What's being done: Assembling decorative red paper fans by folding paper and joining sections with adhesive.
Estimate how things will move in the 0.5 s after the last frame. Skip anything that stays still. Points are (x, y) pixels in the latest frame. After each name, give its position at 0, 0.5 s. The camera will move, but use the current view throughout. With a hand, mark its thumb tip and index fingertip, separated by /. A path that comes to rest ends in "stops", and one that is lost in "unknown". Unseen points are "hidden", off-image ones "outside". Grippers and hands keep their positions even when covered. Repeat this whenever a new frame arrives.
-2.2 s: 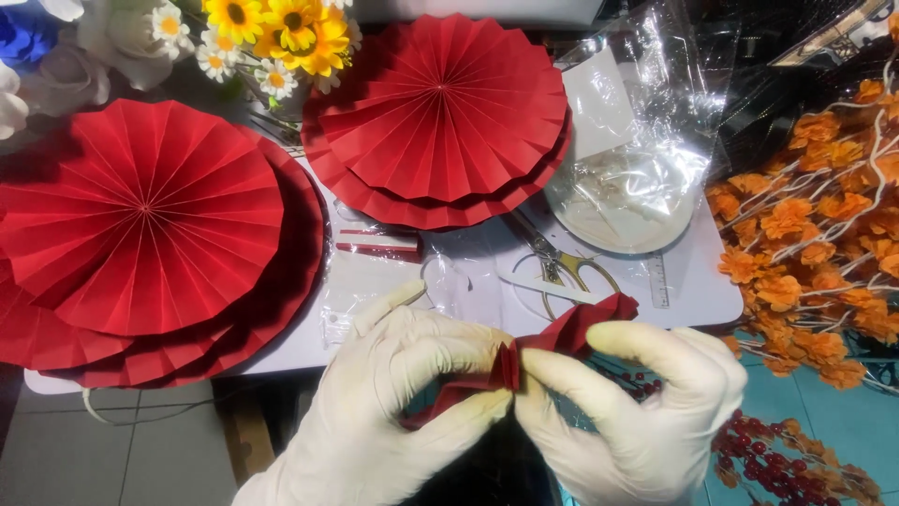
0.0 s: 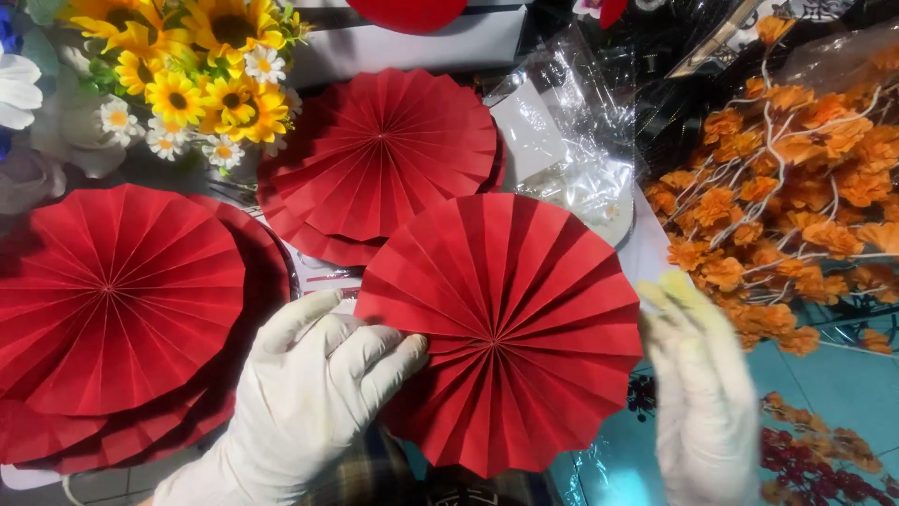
left hand: (405, 344)/(403, 352) (420, 332)/(436, 334)
right hand: (681, 339)/(685, 288) (543, 363)/(552, 310)

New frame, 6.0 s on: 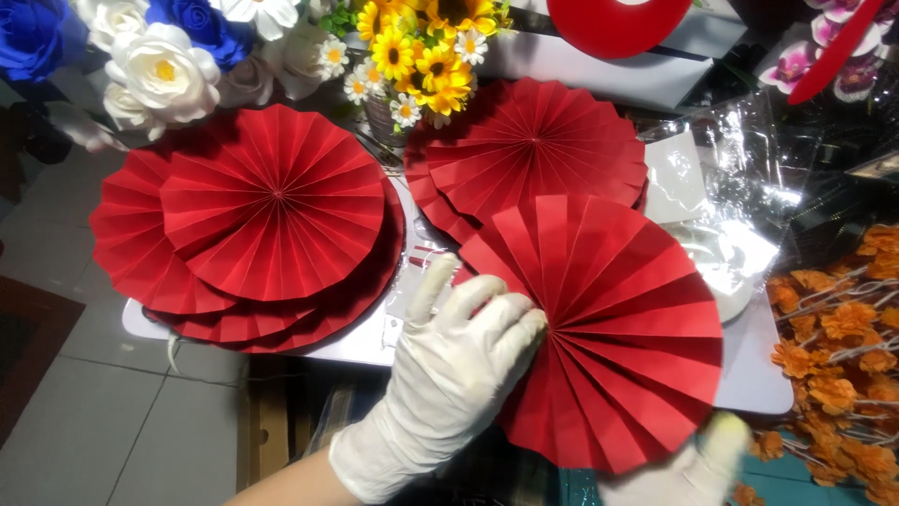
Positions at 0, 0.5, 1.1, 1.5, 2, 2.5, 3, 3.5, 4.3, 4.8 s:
red pleated paper fan: (569, 332) (572, 347) (583, 353) (644, 342) (609, 349) (582, 358) (611, 326) (568, 326) (601, 377) (603, 348)
left hand: (536, 319)/(538, 315) (526, 334)/(521, 281) (521, 343)/(512, 329) (451, 314)/(444, 294) (517, 345)/(515, 285) (515, 383)/(447, 200) (544, 314)/(543, 275) (510, 313)/(512, 294) (601, 346)/(607, 323) (594, 359)/(597, 345)

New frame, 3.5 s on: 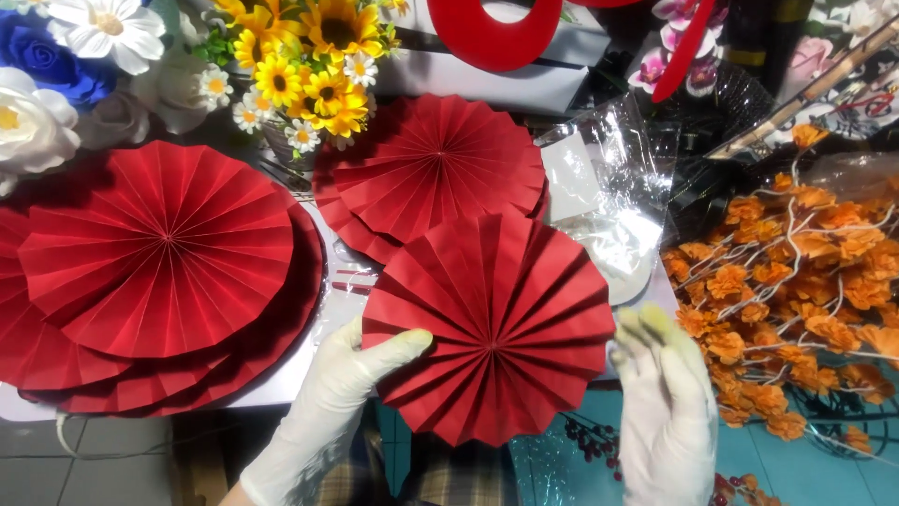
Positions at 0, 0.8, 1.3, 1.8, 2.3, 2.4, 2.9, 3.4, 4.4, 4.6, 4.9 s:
red pleated paper fan: (490, 337) (516, 388) (514, 358) (552, 336) (545, 333) (545, 329) (531, 345) (524, 353) (506, 162) (467, 140) (458, 146)
left hand: (428, 337)/(431, 316) (511, 358)/(513, 336) (509, 370)/(508, 357) (518, 378)/(512, 358) (527, 375)/(519, 352) (521, 345)/(505, 358) (503, 337)/(512, 325) (457, 322)/(464, 331) (354, 372)/(342, 339) (387, 372)/(390, 344) (396, 367)/(384, 322)
right hand: (664, 352)/(644, 314) (540, 376)/(541, 354) (534, 353)/(555, 330) (528, 351)/(551, 342) (533, 360)/(528, 356) (533, 355)/(525, 358) (530, 361)/(531, 360) (660, 378)/(695, 361) (570, 209)/(573, 165) (516, 143)/(508, 153) (549, 215)/(551, 197)

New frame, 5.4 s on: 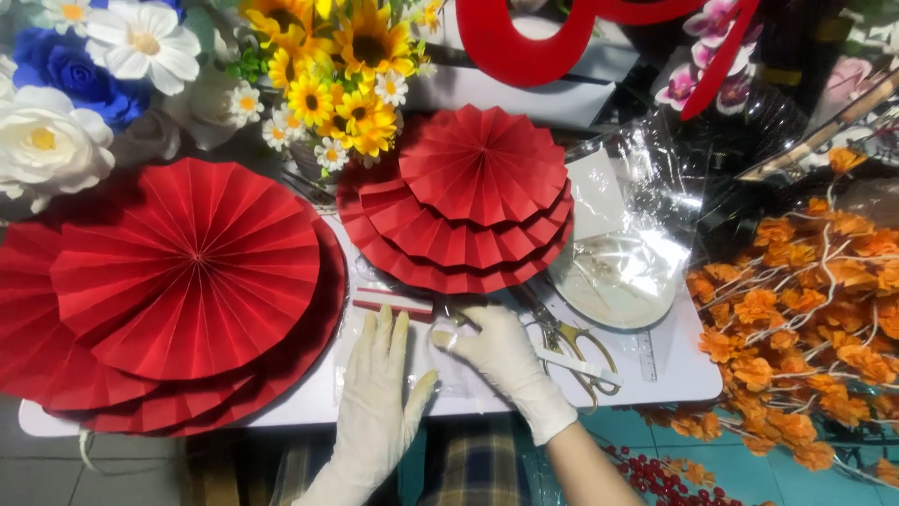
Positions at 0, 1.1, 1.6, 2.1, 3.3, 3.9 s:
folded red pleated paper fan: (393, 304) (509, 332) (548, 330) (520, 423) (409, 370) (474, 318)
left hand: (433, 370)/(403, 313) (435, 360)/(409, 315) (435, 355)/(416, 320) (495, 453)/(488, 382) (416, 399)/(416, 371) (429, 368)/(408, 328)
right hand: (435, 334)/(445, 318) (534, 365)/(539, 336) (564, 368)/(570, 340) (526, 426)/(525, 404) (490, 365)/(496, 346) (521, 352)/(520, 361)

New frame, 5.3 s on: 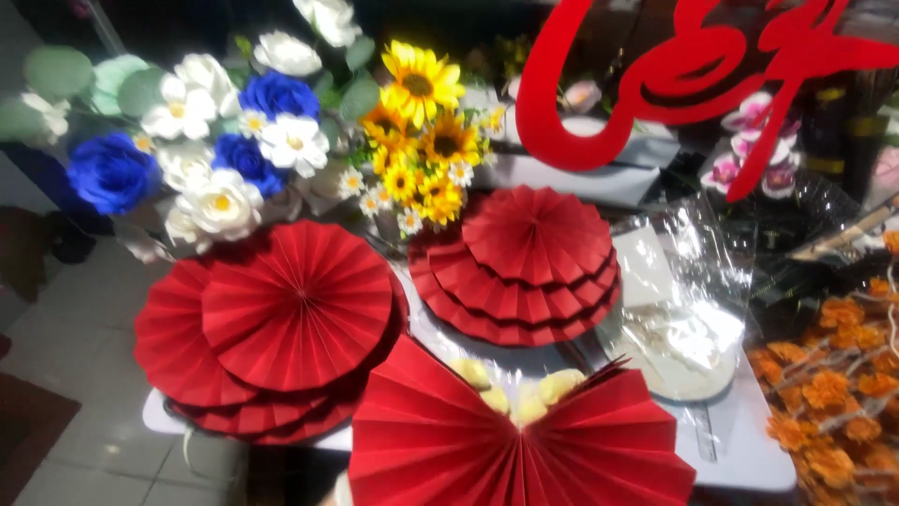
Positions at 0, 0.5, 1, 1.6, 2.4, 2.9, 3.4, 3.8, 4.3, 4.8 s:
folded red pleated paper fan: hidden hidden outside outside (508, 475) (499, 473) (503, 465) (504, 466) (521, 432) (529, 444)

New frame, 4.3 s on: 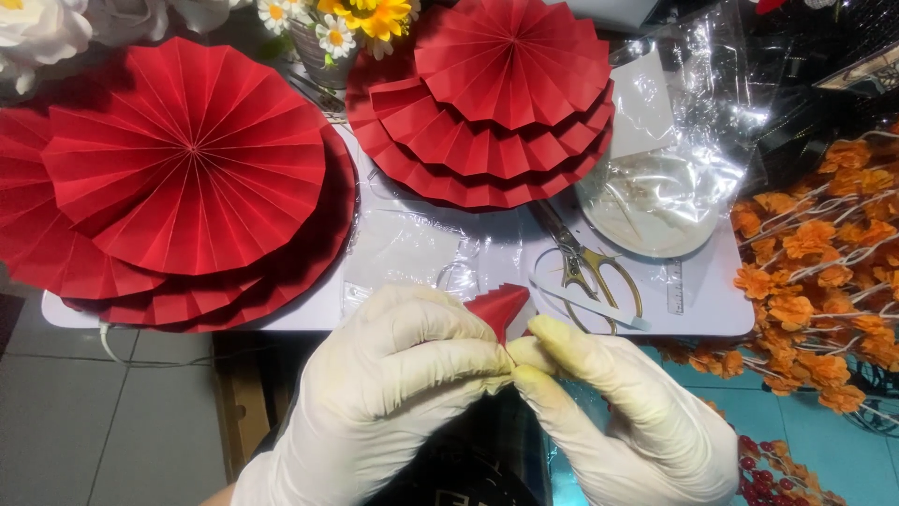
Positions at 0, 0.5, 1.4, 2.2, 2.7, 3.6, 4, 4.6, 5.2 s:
folded red pleated paper fan: (494, 315) (505, 330) (510, 349) (446, 296) (447, 293) (479, 315) (503, 325) (517, 325) (523, 323)
white adhesive backing strip: hidden hidden (625, 317) (597, 244) (574, 284) (574, 284) (574, 284) hidden hidden
left hand: (498, 378)/(505, 352) (501, 380)/(507, 357) (446, 330)/(434, 304) (315, 263)/(314, 237) (326, 250)/(319, 227) (388, 264)/(385, 226) (396, 282)/(381, 238) (393, 281)/(379, 246) (397, 282)/(381, 246)
right hand: (522, 376)/(546, 313) (519, 373)/(547, 318) (675, 312)/(724, 291) (614, 246)/(627, 224) (625, 240)/(621, 214) (548, 354)/(536, 313) (597, 343)/(600, 304) (626, 331)/(615, 293) (657, 324)/(620, 286)

